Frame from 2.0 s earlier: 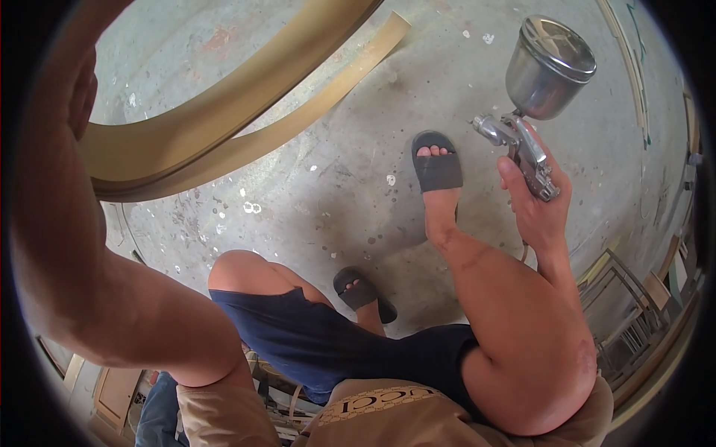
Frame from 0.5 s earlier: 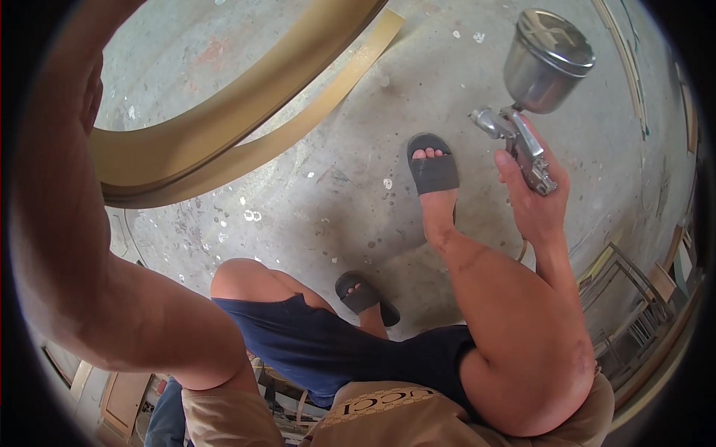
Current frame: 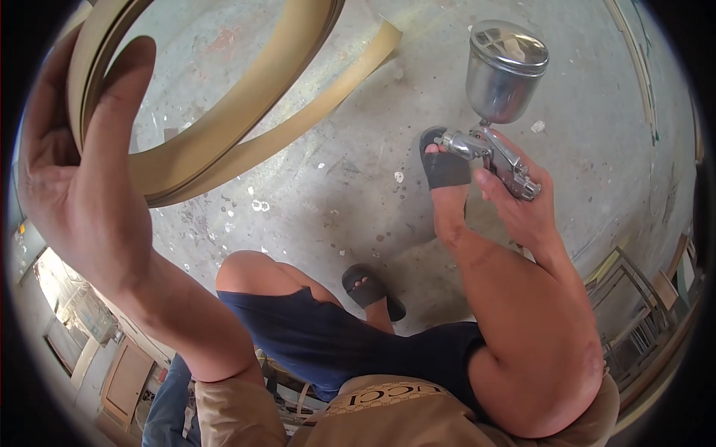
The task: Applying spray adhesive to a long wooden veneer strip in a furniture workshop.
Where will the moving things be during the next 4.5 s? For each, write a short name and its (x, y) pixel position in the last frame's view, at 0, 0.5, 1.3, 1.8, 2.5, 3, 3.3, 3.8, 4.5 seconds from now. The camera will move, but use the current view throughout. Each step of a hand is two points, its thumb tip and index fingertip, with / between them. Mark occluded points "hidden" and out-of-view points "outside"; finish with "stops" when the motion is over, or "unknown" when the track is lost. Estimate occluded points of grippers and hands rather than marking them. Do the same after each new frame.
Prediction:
coiled wooden veneer strip: (207, 134) (205, 152) (204, 169) hidden hidden (205, 166) stops
metal spray gun with cup: (496, 123) (470, 130) (482, 125) (465, 134) (531, 117) (466, 127) (445, 135) (447, 136) (460, 137)
left hand: (124, 70)/(96, 35) (153, 100)/(115, 80) (163, 118)/(122, 103) unknown
right hand: (482, 173)/(486, 132) (476, 181)/(474, 142) (485, 173)/(487, 135) (477, 184)/(476, 144) (522, 163)/(530, 128) (474, 180)/(477, 139) (468, 194)/(465, 148) (472, 194)/(467, 148) (487, 191)/(481, 150)

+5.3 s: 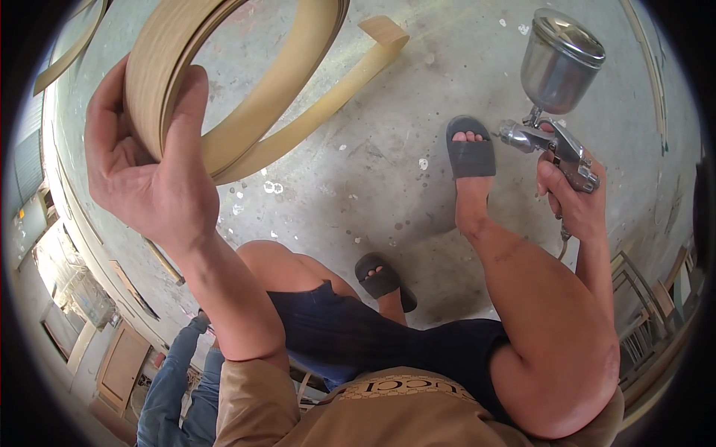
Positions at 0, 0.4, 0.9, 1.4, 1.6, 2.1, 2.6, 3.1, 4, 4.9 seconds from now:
coiled wooden veneer strip: (237, 132) (232, 136) (217, 150) (207, 150) (203, 157) (256, 91) (320, 82) (326, 78) outside (200, 135)
metal spray gun with cup: (548, 114) (572, 109) (543, 129) (565, 123) stops
left hand: (193, 71)/(142, 57) (177, 86)/(123, 66) (152, 101)/(104, 85) (144, 111)/(94, 91) (134, 120)/(87, 103) (184, 92)/(165, 80) (255, 66)/(241, 56) (270, 74)/(250, 56) (298, 50)/outside (116, 127)/(92, 104)
right hand: (541, 167)/(541, 128) (542, 143)/(551, 117) (530, 153)/(528, 151) (451, 69)/(447, 26) (416, 44)/(401, 11) outside outside (526, 13)/(522, 7) outside (460, 105)/(434, 77)

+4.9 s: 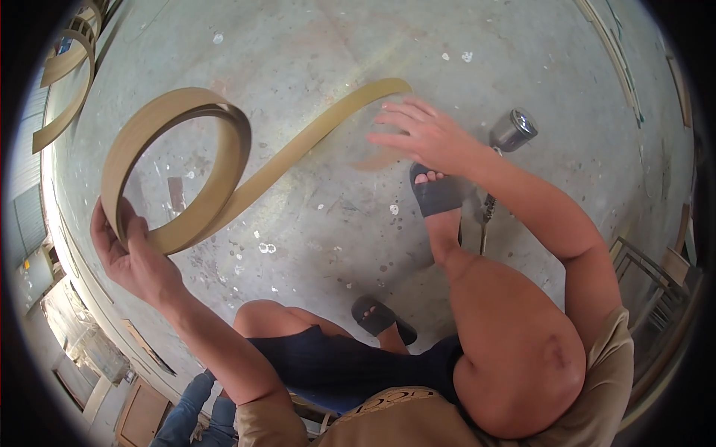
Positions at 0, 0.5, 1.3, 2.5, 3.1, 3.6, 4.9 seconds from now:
coiled wooden veneer strip: (196, 218) (210, 190) (287, 155) (307, 154) (303, 123) (269, 191) (229, 219)
left hand: (130, 215)/(107, 196) (138, 212)/(147, 208) (234, 169)/(228, 171) (262, 161)/(249, 157) (270, 171)/(249, 156) (252, 211)/(243, 168) (183, 260)/(157, 234)
right hand: (409, 153)/(378, 136) outside outside (397, 129)/(394, 120) (350, 136)/(340, 101) (306, 191)/(274, 160) (345, 125)/(326, 112)

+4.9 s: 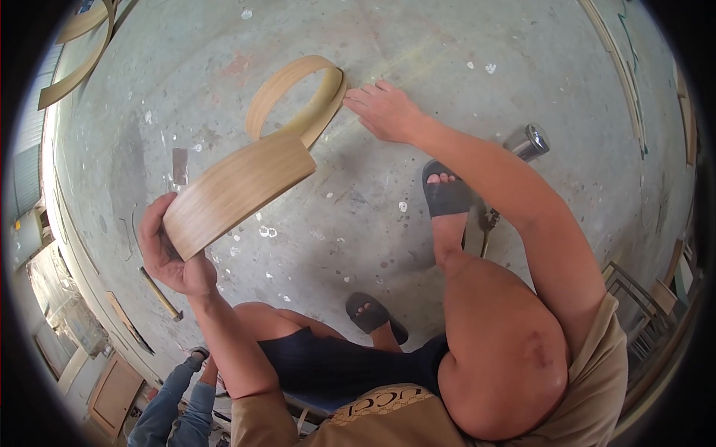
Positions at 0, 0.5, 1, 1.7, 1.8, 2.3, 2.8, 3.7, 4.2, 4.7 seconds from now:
coiled wooden veneer strip: (244, 190) (269, 204) (281, 197) (341, 199) (336, 198) (337, 124) (359, 109) (350, 117) (354, 133) (337, 149)
left hand: (186, 228)/(163, 196) (214, 231)/(205, 193) (185, 237)/(180, 232) (272, 182)/(260, 158) (336, 172)/(320, 142) (346, 148)/(318, 136) (348, 145)/(324, 132) (304, 174)/(281, 160) (306, 183)/(286, 169) (310, 184)/(291, 172)
right hand: (367, 116)/(350, 100) (312, 93)/(274, 82) (440, 21)/(438, 17) (460, 38)/(448, 37) (454, 33)/(440, 32) (457, 39)/(448, 41) (458, 49)/(451, 52) (470, 29)/(464, 34) (464, 34)/(471, 35) (415, 44)/(419, 46)

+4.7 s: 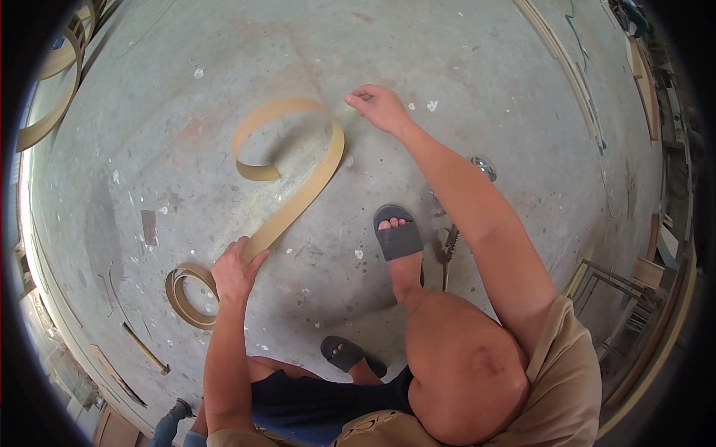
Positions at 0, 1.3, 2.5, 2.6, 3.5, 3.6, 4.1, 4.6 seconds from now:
coiled wooden veneer strip: (285, 216) (265, 217) (311, 173) (321, 161) (289, 212) stops
left hand: (265, 252)/(247, 242) (254, 245)/(235, 237) (301, 212)/(298, 187) (317, 198)/(308, 173) (344, 188)/(325, 160) stops
right hand: (350, 99)/(356, 98) (302, 158)/(282, 136) (396, 73)/(393, 74) (396, 71)/(395, 73) (355, 200)/(347, 190) (359, 170)/(348, 157) (371, 146)/(363, 123) (367, 141)/(363, 123)

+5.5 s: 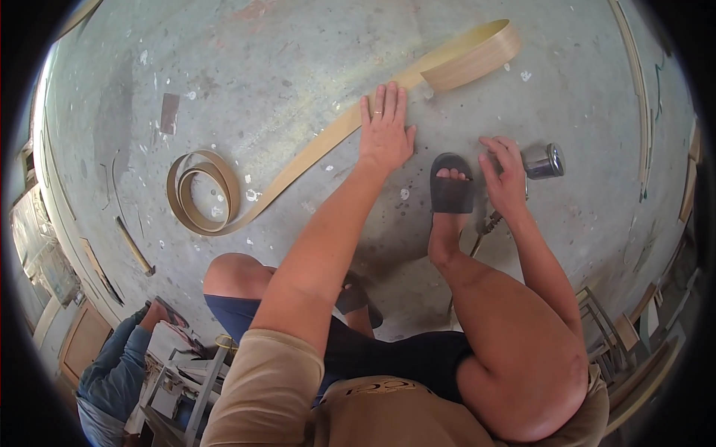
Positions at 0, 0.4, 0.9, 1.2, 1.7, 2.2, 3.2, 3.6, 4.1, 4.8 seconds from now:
coiled wooden veneer strip: (324, 143) (295, 169) (292, 169) (283, 180) (276, 188) (277, 189) (247, 220) (230, 239) (231, 237) (258, 209)
metal spray gun with cup: (529, 170) (529, 170) (520, 171) (531, 176) (549, 184) (562, 185) (469, 188) (425, 198) (430, 198) (531, 176)
left hand: (414, 126)/(402, 89) (215, 159)/(229, 136) (186, 180)/(194, 165) (136, 244)/(124, 227) (114, 315)/(113, 321) (116, 310)/(114, 315) (122, 308)/(117, 314) (127, 303)/(122, 310) stops
right hand: (486, 157)/(486, 141) (527, 201)/(544, 187) (510, 186)/(508, 184) (514, 197)/(517, 184) (527, 210)/(538, 183) (541, 205)/(550, 182) (477, 228)/(477, 192) (446, 234)/(441, 191) (450, 237)/(448, 198) (529, 213)/(531, 184)

